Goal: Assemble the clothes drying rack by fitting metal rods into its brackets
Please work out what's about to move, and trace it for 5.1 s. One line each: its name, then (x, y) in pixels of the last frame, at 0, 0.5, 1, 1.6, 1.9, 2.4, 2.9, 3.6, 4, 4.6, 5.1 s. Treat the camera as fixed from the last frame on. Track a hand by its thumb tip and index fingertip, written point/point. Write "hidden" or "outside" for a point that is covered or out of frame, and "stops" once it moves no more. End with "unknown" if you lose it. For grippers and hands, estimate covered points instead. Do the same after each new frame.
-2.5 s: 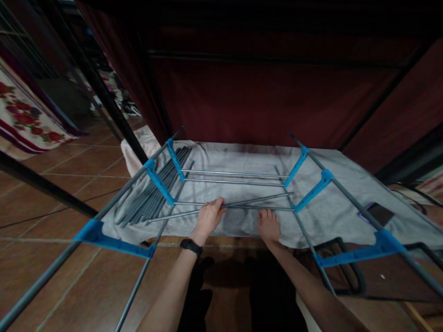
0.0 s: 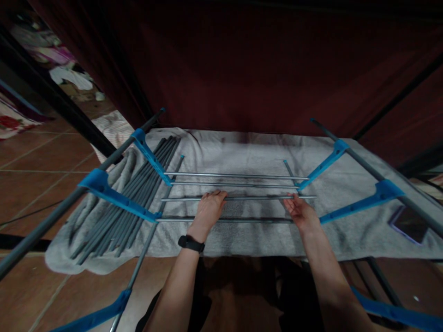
grey metal rod: (239, 198) (240, 199) (244, 200) (248, 201) stops
left hand: (224, 202)/(227, 200) (226, 203)/(228, 200) (216, 204)/(221, 203) (208, 204)/(209, 203) (202, 208)/(203, 206) (192, 207)/(197, 206) (206, 205)/(209, 202) (223, 205)/(225, 203) (227, 207)/(230, 204) (234, 206)/(235, 203) (236, 206)/(236, 202)
right hand: (293, 197)/(295, 197) (293, 198)/(296, 197) (295, 197)/(298, 198) (300, 199)/(301, 197) (301, 199)/(302, 197) (302, 200)/(303, 197) (299, 199)/(300, 197) (291, 200)/(294, 197) stops

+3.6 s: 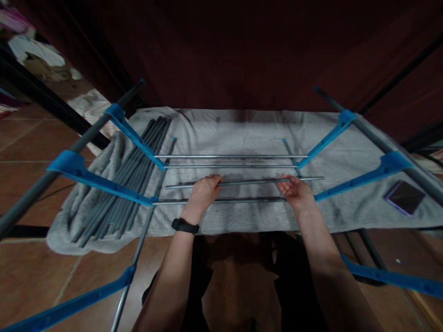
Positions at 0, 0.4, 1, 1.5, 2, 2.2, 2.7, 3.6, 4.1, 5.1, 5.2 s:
grey metal rod: (244, 183) (244, 183) (244, 182) (244, 182) (253, 182) (252, 181) (248, 182) (242, 182) (237, 179) (227, 174) (226, 173)
left hand: (219, 187)/(221, 185) (223, 188)/(226, 185) (230, 187)/(231, 184) (232, 188)/(232, 183) (219, 186)/(221, 183) (217, 185)/(219, 183) (209, 188)/(211, 185) (189, 186)/(190, 185) (171, 183)/(169, 171) (159, 163)/(138, 159) (157, 161)/(135, 155)
right hand: (289, 179)/(291, 177) (288, 179)/(290, 176) (287, 178)/(290, 176) (288, 179)/(290, 175) (294, 177)/(296, 176) (297, 180)/(299, 177) (302, 179)/(304, 175) (305, 181)/(307, 177) unknown

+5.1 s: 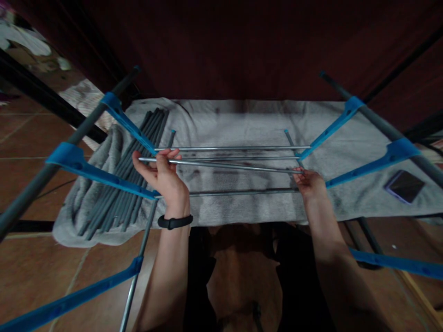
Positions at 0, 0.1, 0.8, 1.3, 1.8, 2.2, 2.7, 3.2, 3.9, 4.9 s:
grey metal rod: (228, 166) (228, 165) (210, 147) (210, 144) (202, 133) (204, 139) (207, 155) (206, 165) (218, 172) (221, 175)
left hand: (159, 156)/(137, 151) (158, 154)/(134, 148) (203, 143)/(172, 122) (233, 152)/(211, 125) (211, 150)/(207, 136) (196, 155)/(196, 152) (185, 167)/(192, 162) (190, 172)/(199, 167) (196, 178)/(204, 174) (212, 178)/(216, 174)
right hand: (302, 170)/(309, 169) (301, 172)/(308, 169) (282, 172)/(286, 169) (253, 182)/(248, 180) (258, 177)/(255, 173) (262, 174)/(261, 169) (265, 171)/(264, 167) (274, 169)/(275, 165) (285, 166)/(287, 166) (295, 168)/(297, 166)

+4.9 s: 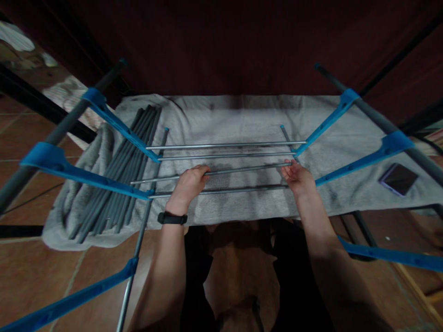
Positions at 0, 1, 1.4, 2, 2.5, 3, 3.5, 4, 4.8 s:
grey metal rod: (217, 172) (220, 173) (224, 173) (231, 173) stops
left hand: (207, 177)/(211, 172) (209, 177)/(212, 174) (204, 179)/(209, 175) (204, 179)/(210, 176) (206, 179)/(208, 175) (209, 178)/(211, 175) (211, 179)/(213, 176) (216, 179)/(217, 175) (216, 179)/(218, 175)

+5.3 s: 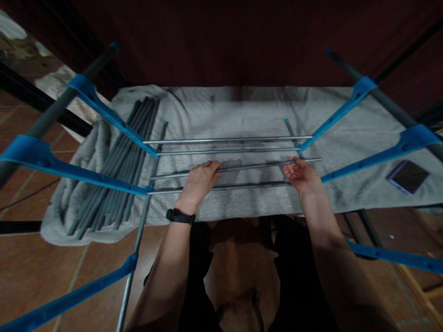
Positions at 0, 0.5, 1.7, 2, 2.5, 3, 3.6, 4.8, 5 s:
grey metal rod: (235, 169) (235, 169) (234, 170) (234, 170) (235, 169) (237, 169) (238, 168) (245, 167) (246, 167)
left hand: (219, 174)/(220, 171) (219, 176)/(221, 172) (218, 177)/(220, 172) (219, 176)/(221, 172) (218, 174)/(220, 171) (216, 176)/(219, 171) (215, 174)/(218, 171) (195, 173)/(198, 171) (192, 175)/(194, 173)
right hand: (294, 160)/(297, 158) (294, 160)/(296, 158) (295, 160)/(297, 158) (294, 160)/(297, 158) (295, 160)/(297, 159) (296, 160)/(298, 158) (299, 160)/(301, 158) (304, 160)/(307, 159) (305, 161)/(308, 159)

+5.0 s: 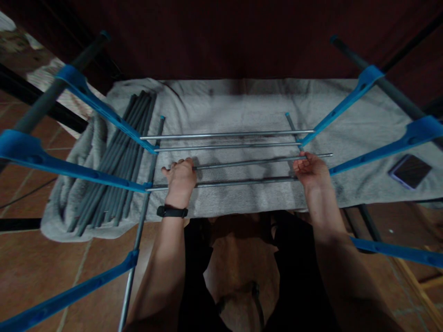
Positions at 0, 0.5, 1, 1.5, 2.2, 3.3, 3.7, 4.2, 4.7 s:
left hand: (191, 171)/(193, 169) (189, 170)/(190, 168) (191, 169)/(192, 167) (195, 169)/(194, 167) (196, 167)/(199, 163) (203, 168)/(207, 164) (209, 169)/(213, 167) (212, 169)/(223, 166) (223, 168)/(232, 165)
right hand: (305, 156)/(309, 154) (306, 156)/(310, 153) (305, 156)/(307, 153) (304, 155)/(307, 153) (309, 157)/(310, 153) (310, 152)/(310, 153) (304, 155)/(306, 152) (300, 153)/(301, 152) (292, 150)/(290, 152)

